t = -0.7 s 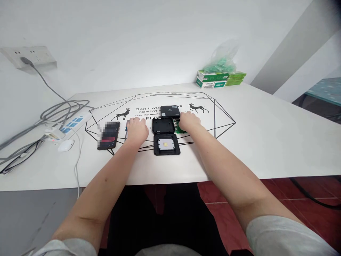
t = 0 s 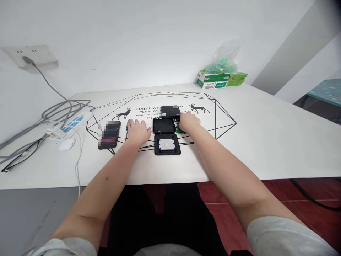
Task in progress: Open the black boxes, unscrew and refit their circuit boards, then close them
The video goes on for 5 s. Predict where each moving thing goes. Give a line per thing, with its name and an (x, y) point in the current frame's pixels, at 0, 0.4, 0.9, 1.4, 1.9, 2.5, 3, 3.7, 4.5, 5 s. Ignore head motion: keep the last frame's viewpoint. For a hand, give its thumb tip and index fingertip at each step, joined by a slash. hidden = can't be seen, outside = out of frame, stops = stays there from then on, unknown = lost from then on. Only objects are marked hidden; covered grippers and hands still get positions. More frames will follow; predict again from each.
silver metal plate with yellow pad: (167, 144) (167, 144) (167, 144) (167, 144) (169, 143) (169, 142) (167, 132) (187, 139) (184, 141) (184, 141)
green circuit board: (180, 129) (180, 129) (180, 129) (180, 129) (180, 129) (180, 129) (180, 129) (180, 129) (182, 125) (184, 114)
left hand: (149, 128)/(143, 124) (149, 127)/(142, 124) (132, 129)/(133, 123) (135, 128)/(133, 121) (167, 149)/(166, 138) (168, 149)/(167, 143) (167, 139)/(167, 130) (163, 138)/(164, 134) (155, 125)/(155, 126) (154, 124)/(154, 123)
right hand: (183, 122)/(181, 118) (183, 122)/(181, 118) (184, 122)/(182, 118) (184, 122)/(182, 118) (189, 122)/(188, 117) (186, 112)/(190, 109) (163, 135)/(170, 134) (186, 139)/(188, 136) (188, 132)/(187, 131) (187, 112)/(188, 113)

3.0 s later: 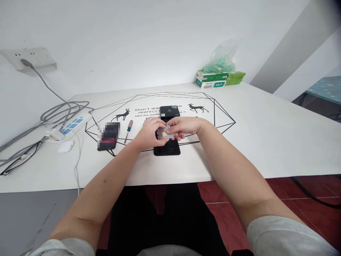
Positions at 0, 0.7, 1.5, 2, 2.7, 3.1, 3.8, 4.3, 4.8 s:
silver metal plate with yellow pad: (165, 133) (186, 139) (183, 141) stops
green circuit board: (181, 128) (181, 128) (180, 126) (182, 115) (156, 125) (156, 125) (161, 124) stops
left hand: (166, 139)/(166, 130) (162, 138)/(164, 134) (154, 125)/(154, 127) (153, 125)/(153, 124) (149, 127)/(153, 119) (150, 127)/(154, 122) (149, 128)/(154, 124) stops
right hand: (162, 135)/(169, 134) (185, 139)/(187, 136) (187, 132)/(186, 131) (185, 112)/(187, 113) (162, 127)/(164, 128) (162, 128)/(161, 129) (161, 128)/(170, 125) (158, 128)/(172, 128) (159, 131)/(173, 130)

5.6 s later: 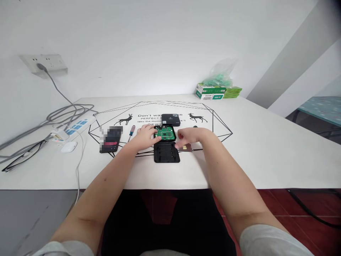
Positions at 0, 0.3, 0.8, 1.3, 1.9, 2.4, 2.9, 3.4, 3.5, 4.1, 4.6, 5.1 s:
green and black screwdriver: (196, 127) (196, 127) (196, 127) (196, 127) (196, 127) (198, 135) (168, 119) (162, 124) (162, 124) (165, 121) (164, 121) (173, 115)
silver metal plate with yellow pad: (185, 147) (186, 147) (182, 143) (164, 151) (164, 151) stops
left hand: (160, 138)/(158, 134) (160, 159)/(158, 147) (161, 161)/(158, 149) (160, 159)/(164, 134) (160, 156)/(161, 135) (141, 132)/(144, 132) (144, 135)/(144, 136) (147, 133)/(149, 133) (147, 134)/(150, 133) (147, 133)/(151, 131) (149, 133)/(151, 130) (154, 129)/(157, 129)
right hand: (173, 149)/(180, 142) (185, 156)/(186, 147) (186, 149)/(183, 140) (166, 160)/(167, 150) (166, 162)/(167, 152) (189, 132)/(195, 129) (166, 113)/(171, 116) (158, 127)/(158, 121) (157, 128)/(158, 121) (161, 123)/(163, 118) (162, 120)/(166, 116) (176, 107)/(179, 111)

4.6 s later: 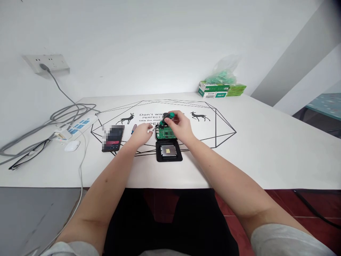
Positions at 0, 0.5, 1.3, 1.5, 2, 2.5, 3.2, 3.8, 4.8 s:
green and black screwdriver: (166, 119) (175, 114) (175, 114) (175, 114) (171, 114) (171, 118) (163, 126) stops
left hand: (151, 132)/(153, 129) (156, 128)/(158, 128) (155, 125)/(157, 127) (156, 125)/(157, 128) (153, 124)/(155, 127) (164, 140)/(162, 143) (160, 148)/(161, 148) (159, 147)/(161, 149) (155, 134)/(158, 132)
right hand: (164, 119)/(167, 115) (178, 106)/(181, 110) (179, 105)/(181, 111) (178, 106)/(181, 110) (174, 110)/(176, 105) (172, 114)/(173, 103) (160, 127)/(160, 115) (158, 130)/(163, 117) (167, 121)/(162, 117)

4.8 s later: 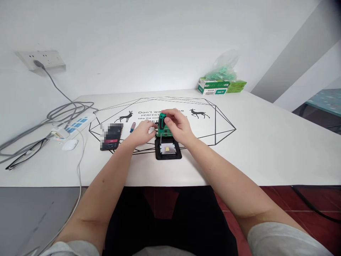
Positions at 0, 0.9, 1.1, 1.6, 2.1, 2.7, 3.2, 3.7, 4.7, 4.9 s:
left hand: (154, 132)/(157, 130) (143, 131)/(145, 131) (145, 129)/(145, 131) (144, 129)/(146, 131) (153, 127)/(150, 127) (159, 128)/(154, 126) (159, 127)/(155, 127) (159, 128)/(156, 126) (159, 125)/(157, 128) (158, 124)/(156, 128)
right hand: (165, 118)/(161, 114) (161, 122)/(159, 114) (164, 118)/(159, 113) (160, 121)/(169, 115) (165, 117)/(161, 113) (160, 120)/(168, 114) (162, 120)/(162, 113) (166, 116)/(164, 113) (160, 123)/(163, 116) (162, 121)/(163, 115)

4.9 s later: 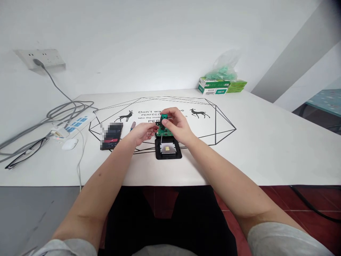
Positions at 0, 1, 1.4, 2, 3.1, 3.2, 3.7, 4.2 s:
green and black screwdriver: (164, 122) (169, 115) (168, 116) (168, 115) (163, 120) (163, 120) (162, 122) (162, 123)
right hand: (162, 121)/(163, 114) (167, 115)/(174, 102) (166, 117)/(173, 104) (166, 117)/(174, 104) (160, 125)/(163, 115) (161, 125)/(163, 115) (160, 126)/(162, 118) (159, 127)/(160, 120)

